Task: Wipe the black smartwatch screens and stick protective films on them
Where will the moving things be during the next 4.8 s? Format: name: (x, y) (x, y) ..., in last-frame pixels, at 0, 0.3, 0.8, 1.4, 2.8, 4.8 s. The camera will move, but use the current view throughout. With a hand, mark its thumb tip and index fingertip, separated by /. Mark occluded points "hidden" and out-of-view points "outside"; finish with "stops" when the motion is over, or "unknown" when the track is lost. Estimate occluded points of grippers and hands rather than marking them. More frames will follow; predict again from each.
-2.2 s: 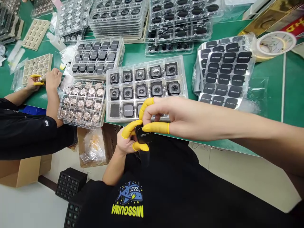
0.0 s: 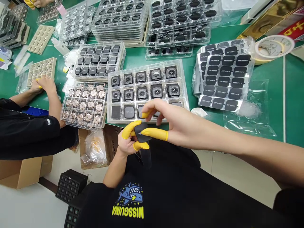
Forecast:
black smartwatch: (143, 132) (144, 131) (133, 127) (117, 115) (114, 111) (114, 111)
black smartwatch: (173, 91) (173, 91) (173, 91) (173, 91) (173, 91) (148, 129)
clear sheet of black protective films: (146, 158) (144, 158) (137, 153) (118, 148) (149, 125) (147, 124)
black protective film with white logo: (143, 132) (144, 130) (133, 127) (117, 115) (114, 111) (114, 111)
left hand: (148, 147)/(142, 127) (153, 149)/(144, 133) (141, 140)/(137, 133) (101, 126)/(97, 118) (135, 118)/(132, 120) (149, 140)/(145, 123)
right hand: (143, 132)/(143, 121) (137, 143)/(144, 133) (124, 124)/(133, 127) (112, 112)/(117, 112) (158, 124)/(160, 119) unknown

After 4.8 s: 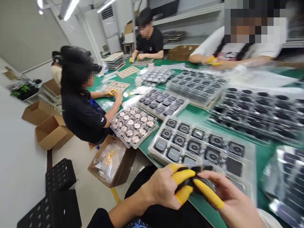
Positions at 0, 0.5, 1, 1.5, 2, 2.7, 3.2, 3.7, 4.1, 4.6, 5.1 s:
black smartwatch: (186, 182) (202, 183) (222, 201) (223, 208) (221, 217) (210, 204) (199, 197) (201, 197) (199, 194) (199, 192) (196, 184)
clear sheet of black protective films: (197, 176) (220, 207) (239, 212) (236, 204) outside (245, 219) (230, 207) (225, 201) (222, 198) (221, 197) (224, 201)
small white wiping cloth: (268, 219) (268, 219) (268, 219) (268, 219) (268, 219) (268, 219) (281, 222) (214, 204) (214, 202) (212, 199) (253, 199)
left hand: (191, 194)/(196, 174) (216, 192)/(222, 190) (230, 224)/(251, 194) outside/(242, 200) outside/(239, 212) (220, 225)/(219, 192) (208, 224)/(208, 187) (214, 226)/(217, 192) (213, 220)/(212, 188) (208, 216)/(211, 187) (204, 207)/(205, 174)

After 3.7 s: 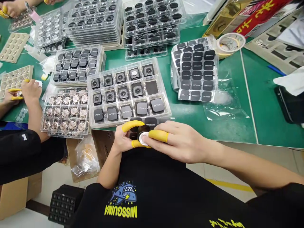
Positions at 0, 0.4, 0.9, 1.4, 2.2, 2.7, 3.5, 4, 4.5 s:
black smartwatch: (143, 134) (141, 132) (141, 131) (133, 128) (133, 128) (133, 130) (133, 131) (122, 136) (132, 144)
clear sheet of black protective films: (150, 127) (148, 126) (147, 125) (147, 130) (145, 140) (147, 136) (146, 137) (138, 134) (142, 133)
small white wiping cloth: (143, 138) (143, 137) (142, 135) (155, 114) (133, 131) (140, 119) (134, 126) (184, 107) (197, 116)
left hand: (151, 152)/(144, 124) (149, 149)/(142, 123) (146, 149)/(142, 123) (138, 149)/(131, 119) (139, 148)/(134, 119) (141, 149)/(132, 121) (138, 150)/(133, 121) (130, 153)/(120, 126) (142, 156)/(125, 134)
right hand: (152, 141)/(138, 142) (151, 139)/(137, 144) (150, 140)/(139, 144) (162, 119)/(147, 118) (143, 133)/(135, 132) (154, 115)/(141, 117) (148, 123)/(136, 125) (192, 111)/(182, 110) (196, 112)/(206, 110)

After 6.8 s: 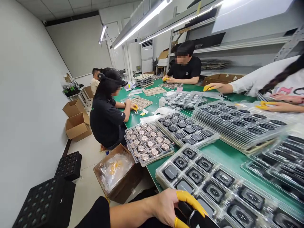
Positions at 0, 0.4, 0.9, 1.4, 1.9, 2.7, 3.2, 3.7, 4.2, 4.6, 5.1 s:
black smartwatch: (199, 221) outside (189, 213) (211, 221) (225, 215) (223, 211) (225, 214) (222, 213) (227, 211) (222, 212) (225, 215)
black protective film with white logo: hidden hidden hidden hidden hidden outside outside outside outside (240, 211) (240, 215)
left hand: outside/(206, 220) outside/(202, 224) outside/(188, 198) outside/(209, 205) outside/(222, 201) outside/(226, 201) outside/(230, 204) outside/(225, 202) outside/(230, 199) outside/(227, 201) outside/(230, 202)

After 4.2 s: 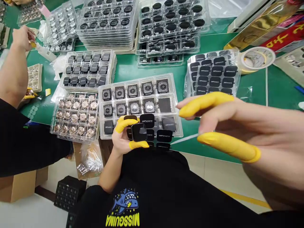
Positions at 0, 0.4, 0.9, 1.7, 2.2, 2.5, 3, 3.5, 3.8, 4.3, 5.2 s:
clear sheet of black protective films: (152, 132) (151, 141) (152, 144) (151, 146) (151, 146) (151, 146) (150, 146) (151, 146) (150, 145) (150, 144) (147, 149)
black protective film with white logo: (184, 139) (140, 133) (141, 136) (142, 137) (141, 137) (141, 137) (140, 137) (141, 138) (141, 137) (141, 136) (139, 132)
right hand: (196, 134)/(197, 140) (143, 130)/(144, 136) (141, 130)/(145, 135) (139, 130)/(144, 134) (139, 132)/(144, 134) (139, 131)/(144, 134) (135, 133)/(142, 134) (137, 133)/(144, 135) (138, 132)/(145, 135) (138, 132)/(144, 134) (133, 140)/(140, 128)

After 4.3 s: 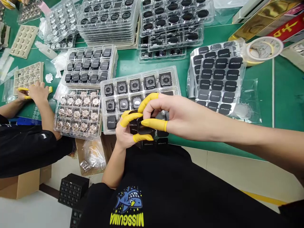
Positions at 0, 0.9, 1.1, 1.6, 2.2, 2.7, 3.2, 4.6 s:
black smartwatch: (145, 126) (143, 125) (138, 126) (142, 125) stops
clear sheet of black protective films: (154, 136) (151, 141) (149, 140) (154, 133) (155, 133) stops
black protective film with white logo: (145, 127) (143, 125) (138, 126) (142, 125) (143, 127) (143, 124) (143, 126) (142, 127)
left hand: (152, 144)/(139, 116) (149, 144)/(137, 117) (143, 145)/(134, 116) (149, 140)/(136, 115) (149, 144)/(136, 115) (146, 144)/(136, 116) stops
right hand: (142, 123)/(148, 125) (137, 132)/(144, 121) (141, 131)/(143, 121) (147, 121)/(145, 120) (146, 121)/(148, 121) (144, 122)/(152, 123) (145, 126)/(150, 123) (138, 125)/(146, 122)

